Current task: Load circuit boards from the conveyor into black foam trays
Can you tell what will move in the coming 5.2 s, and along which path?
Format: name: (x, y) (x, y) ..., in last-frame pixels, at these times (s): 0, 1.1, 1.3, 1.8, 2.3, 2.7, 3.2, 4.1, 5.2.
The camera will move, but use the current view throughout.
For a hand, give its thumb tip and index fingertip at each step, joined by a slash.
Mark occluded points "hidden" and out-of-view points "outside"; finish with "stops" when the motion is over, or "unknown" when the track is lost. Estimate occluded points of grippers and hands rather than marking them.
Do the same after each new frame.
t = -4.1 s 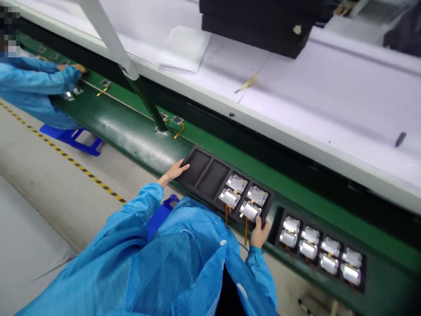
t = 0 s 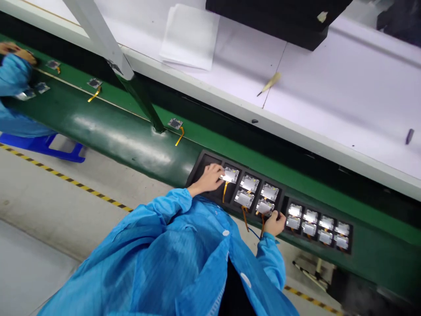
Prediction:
circuit board with orange ribbon: (175, 124) (184, 121) (188, 129) (212, 162) (225, 193) (227, 195) (220, 182) stops
left hand: (219, 177)/(221, 175) (183, 122)/(180, 119) (185, 129)/(181, 127) (210, 162)/(201, 159) (227, 194)/(220, 189) (230, 199)/(224, 190) (226, 183)/(221, 179) (214, 189)/(211, 185) (193, 169)/(187, 162)
right hand: (275, 209)/(275, 211) (261, 204)/(259, 202) (219, 186)/(217, 182) (225, 184)/(224, 178) (237, 200)/(232, 197) (236, 202)/(232, 202) (236, 197)/(235, 192) (274, 213)/(276, 210) (272, 208)/(271, 209)

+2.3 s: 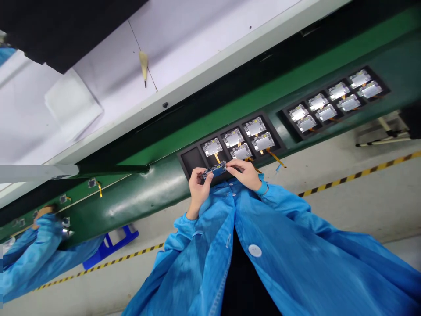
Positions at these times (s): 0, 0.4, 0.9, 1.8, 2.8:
circuit board with orange ribbon: (215, 171) (219, 171) (213, 164) (218, 166) (219, 163)
left hand: (212, 173)/(207, 173) (217, 173)/(213, 170) (215, 161)/(212, 161) (216, 172)/(211, 172) (189, 175)/(181, 174)
right hand: (225, 168)/(224, 168) (226, 170)/(229, 171) (230, 163)/(229, 159) (279, 138)/(279, 136) (273, 137)/(275, 138)

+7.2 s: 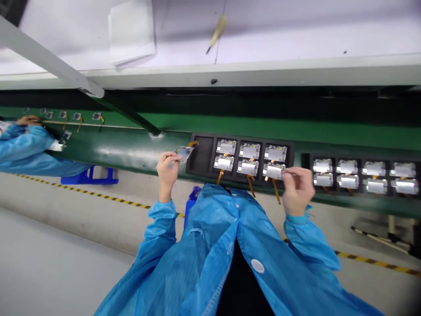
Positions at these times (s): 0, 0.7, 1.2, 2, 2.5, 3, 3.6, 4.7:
circuit board with orange ribbon: (184, 153) (245, 178) (237, 164) (225, 160) (199, 148) (204, 146) (203, 147) (204, 143)
left hand: (180, 158)/(182, 159) (229, 180)/(240, 186) (235, 169)/(234, 164) (225, 162)/(224, 159) (199, 147)/(195, 148) (194, 152)/(195, 146) (200, 156)/(198, 154) (204, 150)/(207, 145)

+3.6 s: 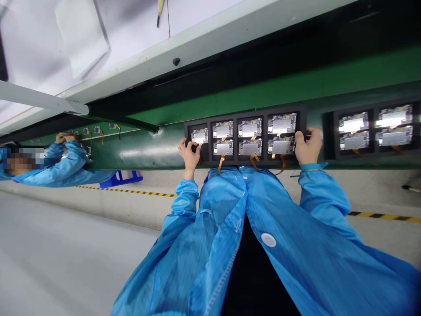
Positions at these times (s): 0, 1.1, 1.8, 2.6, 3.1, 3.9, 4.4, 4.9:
left hand: (198, 147)/(196, 145) (200, 140)/(202, 134) (195, 143)/(189, 134) (200, 150)/(188, 140) (197, 147)/(189, 141) (191, 144)/(190, 143) stops

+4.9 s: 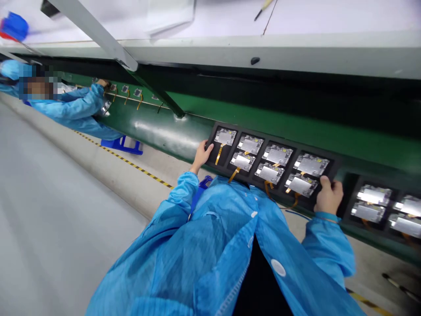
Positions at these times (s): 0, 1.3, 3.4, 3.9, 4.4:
black foam tray: (266, 164) (246, 156) (247, 148) (269, 164) (270, 166)
right hand: (321, 173)/(325, 181) (320, 172)/(319, 174) (314, 168)/(319, 164) (322, 173)/(312, 172) (327, 173)/(325, 182)

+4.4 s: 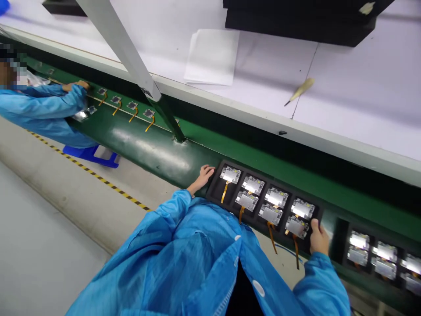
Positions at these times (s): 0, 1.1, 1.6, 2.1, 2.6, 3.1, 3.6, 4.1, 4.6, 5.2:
black foam tray: (263, 200) (267, 210) (268, 208) (263, 202) (257, 194) stops
circuit board with orange ribbon: hidden hidden hidden (195, 124) (218, 178) (252, 226) (268, 250) (255, 233) (237, 197) (233, 191)
left hand: (213, 170)/(214, 167) (184, 118)/(180, 114) unknown
right hand: (312, 215)/(307, 220) (316, 220)/(311, 229) (316, 215)/(313, 227) unknown

